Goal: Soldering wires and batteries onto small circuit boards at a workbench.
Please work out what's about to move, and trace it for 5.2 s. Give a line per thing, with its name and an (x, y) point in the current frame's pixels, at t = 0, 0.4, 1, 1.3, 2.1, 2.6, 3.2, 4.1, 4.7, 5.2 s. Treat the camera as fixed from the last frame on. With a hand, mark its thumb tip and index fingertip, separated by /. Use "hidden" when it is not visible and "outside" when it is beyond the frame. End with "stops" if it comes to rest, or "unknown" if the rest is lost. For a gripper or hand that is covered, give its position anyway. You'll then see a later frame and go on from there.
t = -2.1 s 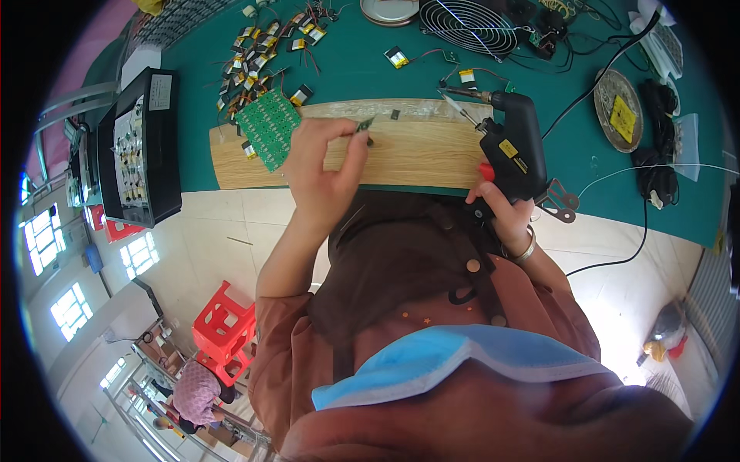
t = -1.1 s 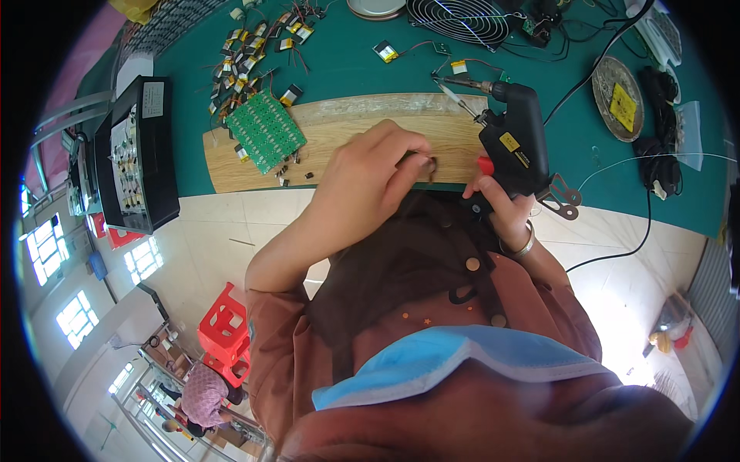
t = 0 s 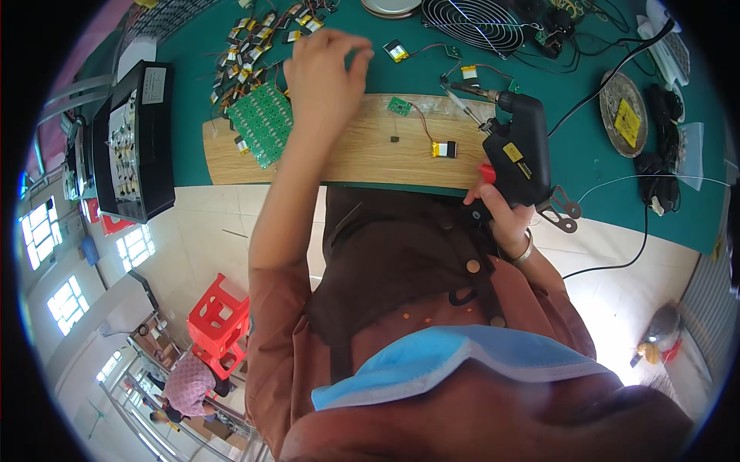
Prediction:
black soldering gun: (519, 148) (514, 152) (504, 148) (496, 151) (520, 143) (517, 149) (484, 169) stops
left hand: (365, 52)/(367, 43) outside/(299, 1) outside outside (387, 144)/(379, 128) (389, 135)/(383, 130) (395, 130)/(396, 121) (398, 134)/(391, 137) stops
right hand: (483, 191)/(483, 160) (479, 194)/(477, 167) (473, 192)/(471, 170) (467, 192)/(467, 176) (483, 186)/(486, 159) (483, 194)/(484, 165) (466, 210)/(470, 187) stops

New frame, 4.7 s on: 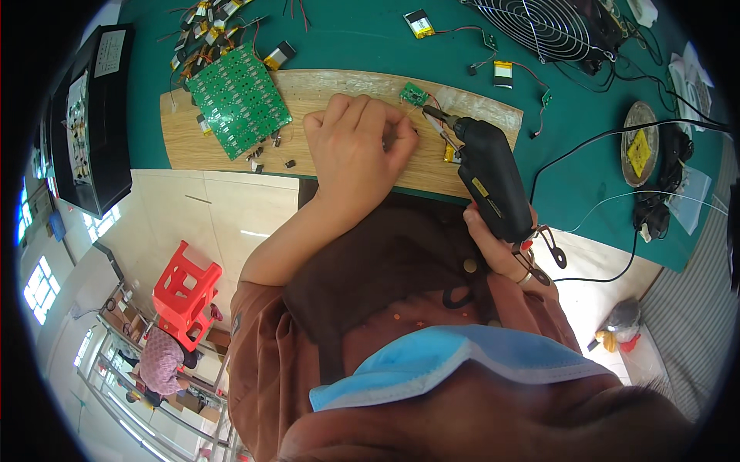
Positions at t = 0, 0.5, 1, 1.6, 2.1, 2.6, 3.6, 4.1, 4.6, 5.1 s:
small white wired component: hidden hidden hidden hidden (366, 158) (370, 137) hidden hidden hidden hidden
left hand: (400, 124)/(394, 129) (400, 125)/(395, 127) (400, 123)/(394, 127) (401, 126)/(393, 127) (391, 142)/(381, 134) (393, 124)/(391, 117) (401, 117)/(394, 119) stops

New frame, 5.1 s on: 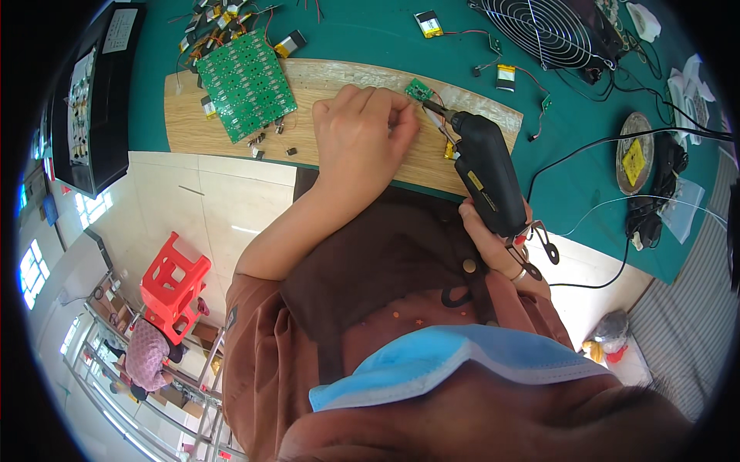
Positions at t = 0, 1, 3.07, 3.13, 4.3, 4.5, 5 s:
black soldering gun: (486, 172) (529, 163) (569, 162) (560, 154) (549, 204) (549, 199) (552, 195)
small green circuit board with wired battery: (495, 44) (495, 44) (495, 44) (495, 44) (487, 42) (483, 42) (449, 73)
left hand: (408, 113)/(401, 115) (404, 89)/(399, 81) (83, 78)/(83, 87) (69, 94)/(67, 104) (465, 40)/(464, 25) (457, 33)/(474, 20) (437, 77)/(442, 64)
right hand: (463, 213)/(472, 186) (485, 202)/(487, 174) (530, 189)/(525, 160) (528, 187)/(520, 157) (492, 219)/(502, 178) (493, 214)/(502, 175) (494, 212)/(503, 174)

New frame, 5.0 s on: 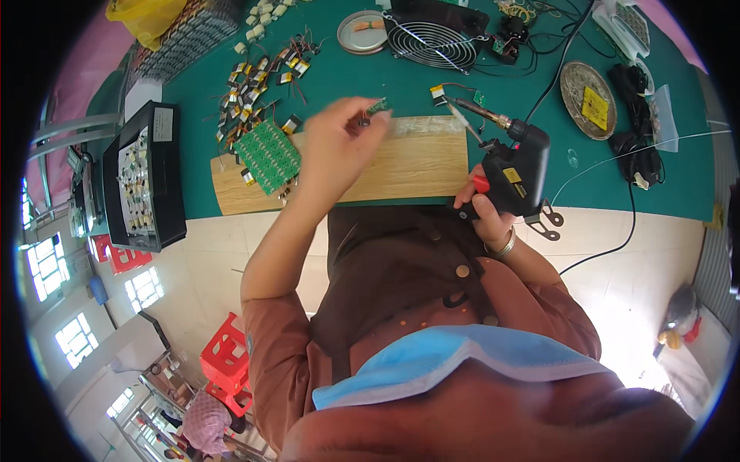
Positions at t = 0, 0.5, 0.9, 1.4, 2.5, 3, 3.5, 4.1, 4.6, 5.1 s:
black soldering gun: (518, 169) (521, 167) (518, 163) (517, 157) (500, 160) (516, 145) (499, 161) (481, 183) (479, 184) (475, 183)
small green circuit board with wired battery: (377, 109) (382, 136) (392, 143) (391, 130) stops
small white wired component: hidden hidden hidden hidden (280, 10) (385, 165) (373, 163) hidden hidden hidden
left hand: (382, 116)/(384, 106) (382, 137)/(386, 131) (390, 144)/(388, 140) (384, 131)/(381, 124) (279, 16)/(269, 14) (388, 177)/(384, 157) (387, 152)/(384, 144) (380, 156)/(380, 152) stops
right hand: (474, 202)/(472, 170) (474, 199)/(472, 167) (477, 194)/(472, 167) (476, 194)/(472, 164) (465, 199)/(461, 178) (482, 187)/(477, 160) (473, 204)/(469, 178) (460, 225)/(464, 192) stops

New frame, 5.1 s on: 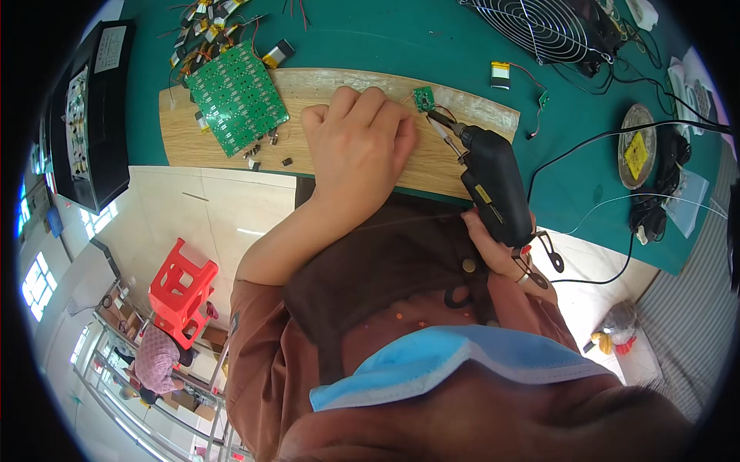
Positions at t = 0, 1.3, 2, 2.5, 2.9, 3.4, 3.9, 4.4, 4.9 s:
black soldering gun: (495, 185) (489, 183) (491, 182) (509, 178) (511, 172) (506, 170) (505, 170) (502, 168) (489, 179)
left hand: (402, 122)/(399, 122) (405, 122)/(397, 123) (406, 122)/(400, 124) (404, 121)/(399, 123) (400, 142)/(395, 125) (408, 132)/(411, 127) (402, 141)/(404, 133) (396, 121)/(396, 117) (395, 120)/(393, 114)

